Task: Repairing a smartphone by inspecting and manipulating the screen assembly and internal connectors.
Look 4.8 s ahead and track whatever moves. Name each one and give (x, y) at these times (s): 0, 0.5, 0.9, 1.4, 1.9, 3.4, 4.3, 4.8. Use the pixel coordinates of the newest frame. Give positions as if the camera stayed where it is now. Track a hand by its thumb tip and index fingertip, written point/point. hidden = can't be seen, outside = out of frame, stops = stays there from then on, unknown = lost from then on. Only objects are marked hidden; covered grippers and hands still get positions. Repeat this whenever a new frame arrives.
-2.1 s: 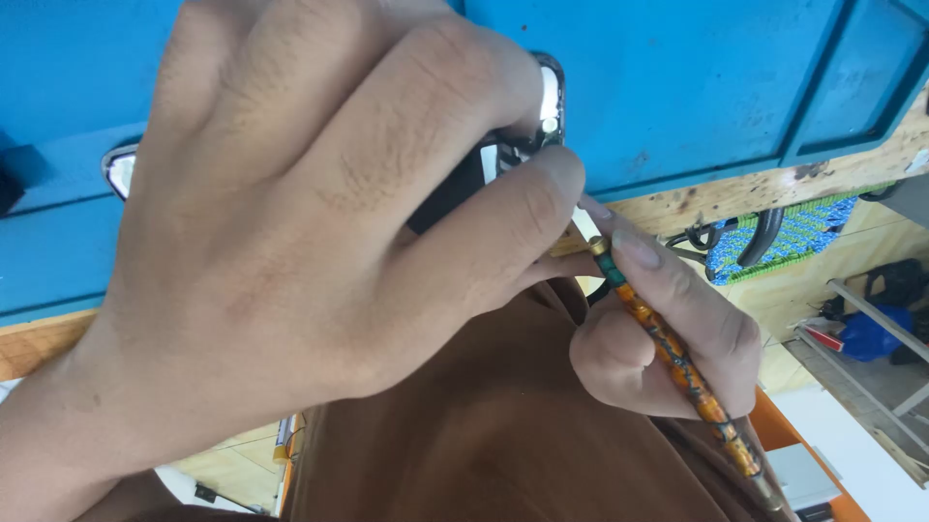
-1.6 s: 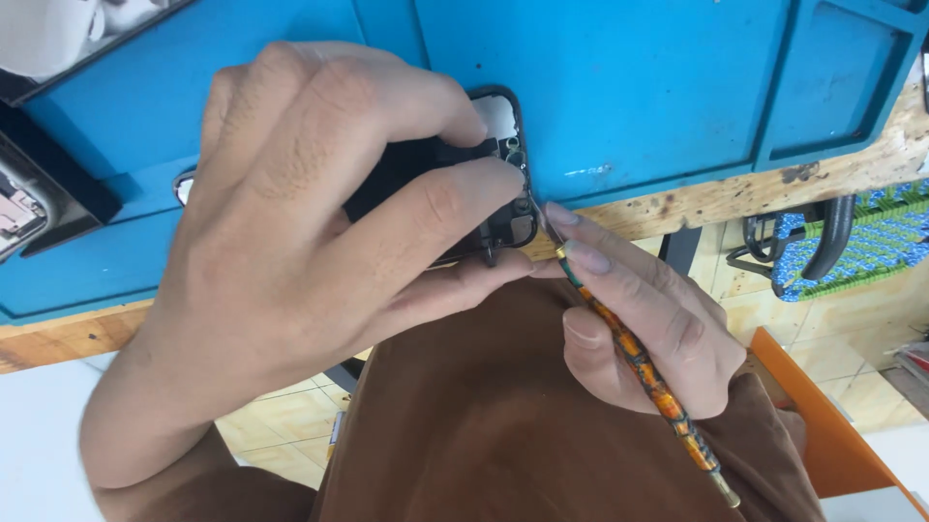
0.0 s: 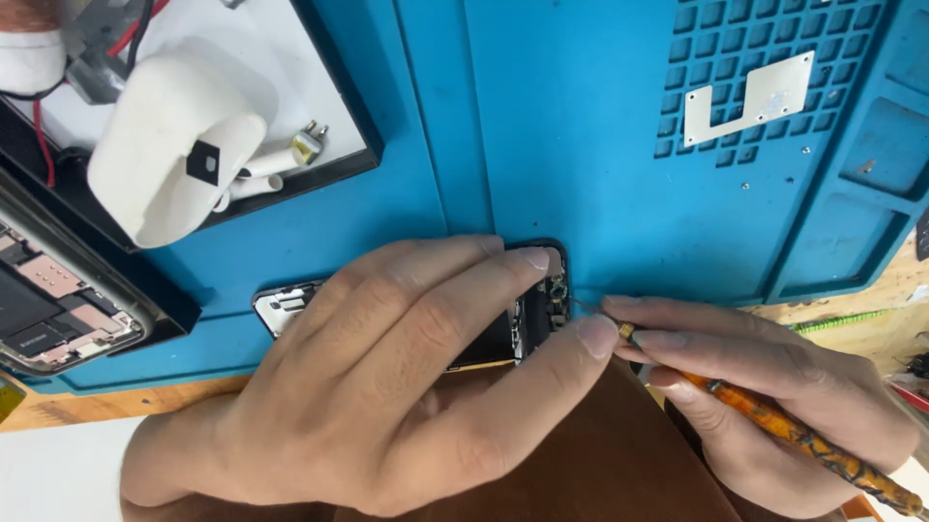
orange patterned precision knife: (769, 418) (738, 454) (612, 377) (647, 433) (624, 424) (581, 408) stops
phone screen assembly: (428, 316) (430, 304) (431, 305) (471, 297) (480, 290) (479, 312) stops
left hand: (584, 356)/(597, 329) (590, 342)/(591, 327) (589, 348)/(588, 330) (621, 371)/(604, 307) (632, 361)/(606, 293) (613, 365)/(586, 295) (618, 361)/(568, 285) (613, 367)/(567, 283)
right hand: (652, 380)/(635, 327) (672, 443)/(656, 381) (601, 436)/(610, 397) (592, 394)/(609, 379) (588, 382)/(591, 368) (561, 376)/(566, 365) (554, 369)/(556, 364) (552, 373)/(558, 363)

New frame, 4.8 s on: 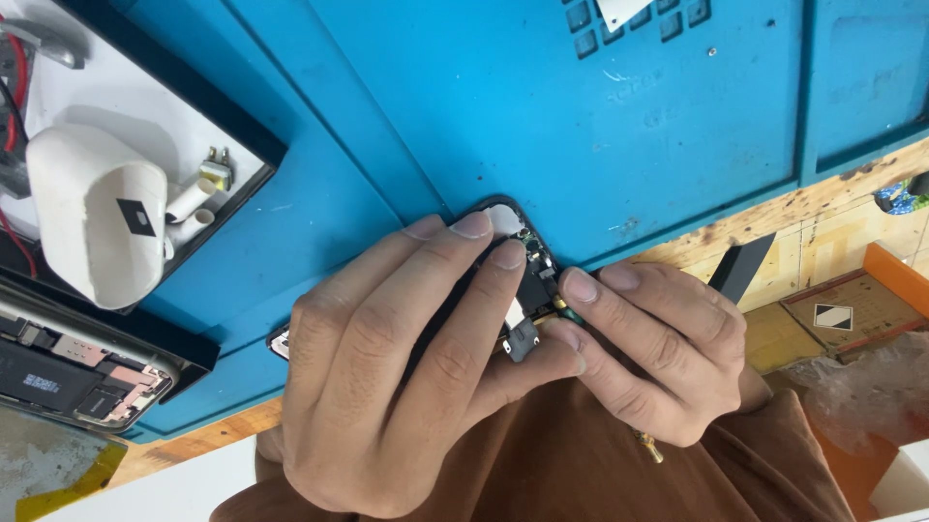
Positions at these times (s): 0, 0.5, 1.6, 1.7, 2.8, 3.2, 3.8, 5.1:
orange patterned precision knife: (607, 370) (612, 380) (604, 381) (615, 390) (620, 403) (645, 409) (645, 416) (688, 454)
phone screen assembly: (428, 304) (424, 303) (415, 299) (413, 300) (409, 303) (406, 301) (399, 297) (409, 298)
left hand: (588, 329)/(518, 251) (587, 332)/(515, 253) (583, 343)/(512, 248) (586, 341)/(511, 249) (583, 353)/(515, 253) (579, 361)/(518, 258) (581, 359)/(519, 258) (578, 366)/(539, 267)
right hand: (567, 339)/(567, 328) (566, 329)/(569, 320) (552, 332)/(561, 324) (573, 343)/(563, 316) (569, 353)/(555, 329) (594, 357)/(577, 326) (591, 356)/(576, 331) (578, 368)/(594, 336)

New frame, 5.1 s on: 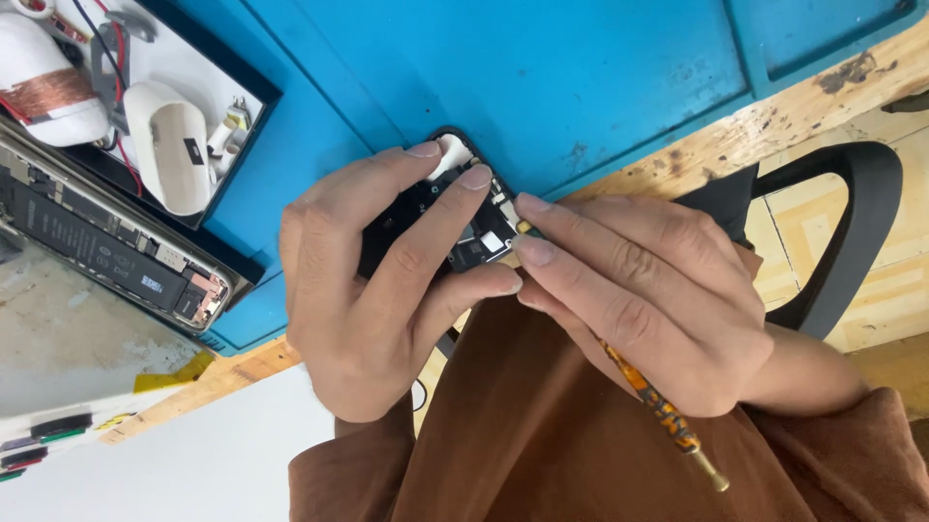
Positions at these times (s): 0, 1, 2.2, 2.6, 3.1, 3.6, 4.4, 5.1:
orange patterned precision knife: (617, 358) (741, 400) (519, 396) outside outside outside outside outside
phone screen assembly: (399, 225) (405, 243) (405, 251) stops
black earpiece speaker flex cable: (478, 239) hidden (348, 334) (392, 416) (419, 426) (419, 447) (416, 461) (425, 448)
left hand: (517, 271)/(477, 178) (442, 274)/(432, 220) (174, 518)/(256, 414) outside/(267, 517) outside outside outside outside
right hand: (521, 277)/(527, 241) (630, 356)/(608, 292) (352, 395)/(473, 449) (364, 465)/(467, 497) outside outside/(431, 513) outside/(427, 504) outside/(460, 520)

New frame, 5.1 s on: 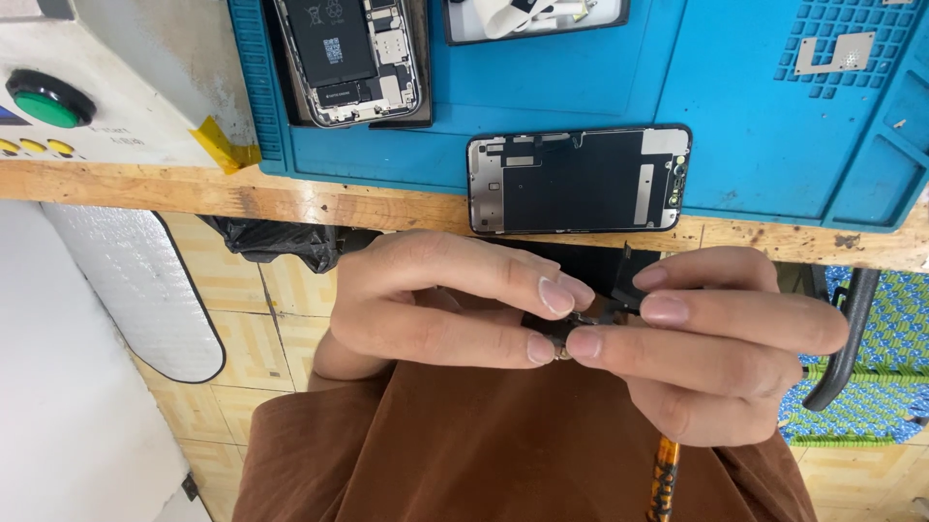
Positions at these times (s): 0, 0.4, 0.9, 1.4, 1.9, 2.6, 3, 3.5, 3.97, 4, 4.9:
orange patterned precision knife: (666, 457) (674, 448) (684, 434) (679, 426) (680, 424) (667, 429) (667, 429) (674, 431) (673, 428) (673, 428) (681, 425)
black earpiece speaker flex cable: (592, 313) (585, 308) (572, 309) (563, 309) (565, 309) (566, 305) (565, 305) (572, 306) stops
left hand: (539, 363)/(550, 318) (539, 353)/(558, 327) (507, 338)/(554, 325) (495, 333)/(548, 326) (491, 329)/(555, 324) (496, 325)/(552, 319) (490, 327)/(552, 320) (499, 328)/(559, 319) (512, 327)/(561, 316) stops
right hand: (641, 348)/(611, 370) (598, 332)/(602, 360) (575, 328)/(613, 356) (571, 327)/(599, 350) (576, 328)/(609, 348) (578, 335)/(624, 360) (578, 334)/(622, 360) (581, 340)/(628, 361) (582, 335)/(631, 356) (582, 334)/(631, 356) (589, 332)/(629, 355)

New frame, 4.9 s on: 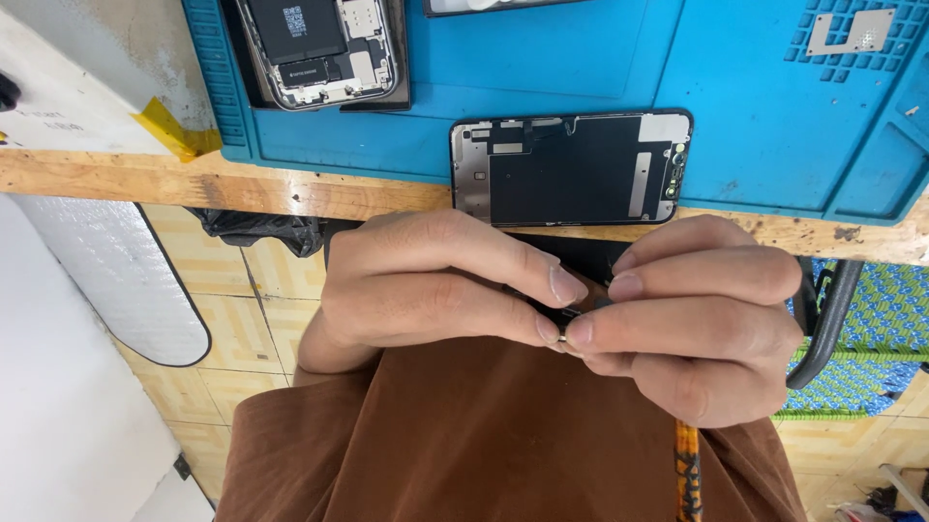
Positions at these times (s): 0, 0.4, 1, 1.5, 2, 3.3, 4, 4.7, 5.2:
orange patterned precision knife: (687, 441) (687, 440) (688, 440) (688, 443) (689, 441) (685, 437) (684, 439) outside outside
black earpiece speaker flex cable: (576, 312) (577, 313) (577, 312) (578, 312) (580, 312) (574, 311) (575, 313) (688, 49) (688, 49)
right hand: (589, 338)/(630, 361) (581, 337)/(621, 356) (584, 343)/(622, 360) (583, 344)/(628, 361) (585, 340)/(624, 363) (582, 334)/(628, 356) (582, 338)/(626, 358) (839, 272)/(843, 307) outside

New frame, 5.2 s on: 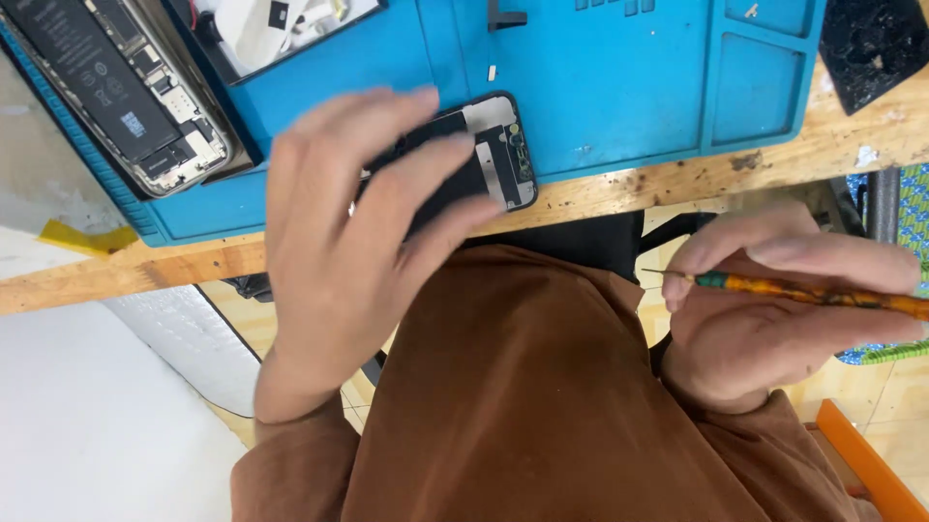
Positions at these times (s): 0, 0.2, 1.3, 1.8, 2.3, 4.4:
orange patterned precision knife: (798, 291) (759, 246) hidden hidden (614, 105) (696, 127)
phone screen assembly: (443, 171) (432, 177) (436, 171) (427, 173) (426, 169) (547, 206)
left hand: (499, 189)/(461, 138) (503, 220)/(468, 162) (488, 174)/(444, 151) (488, 176)/(442, 152) (490, 182)/(427, 157) outside
right hand: (893, 327)/(779, 242) (732, 238)/(713, 217) unknown

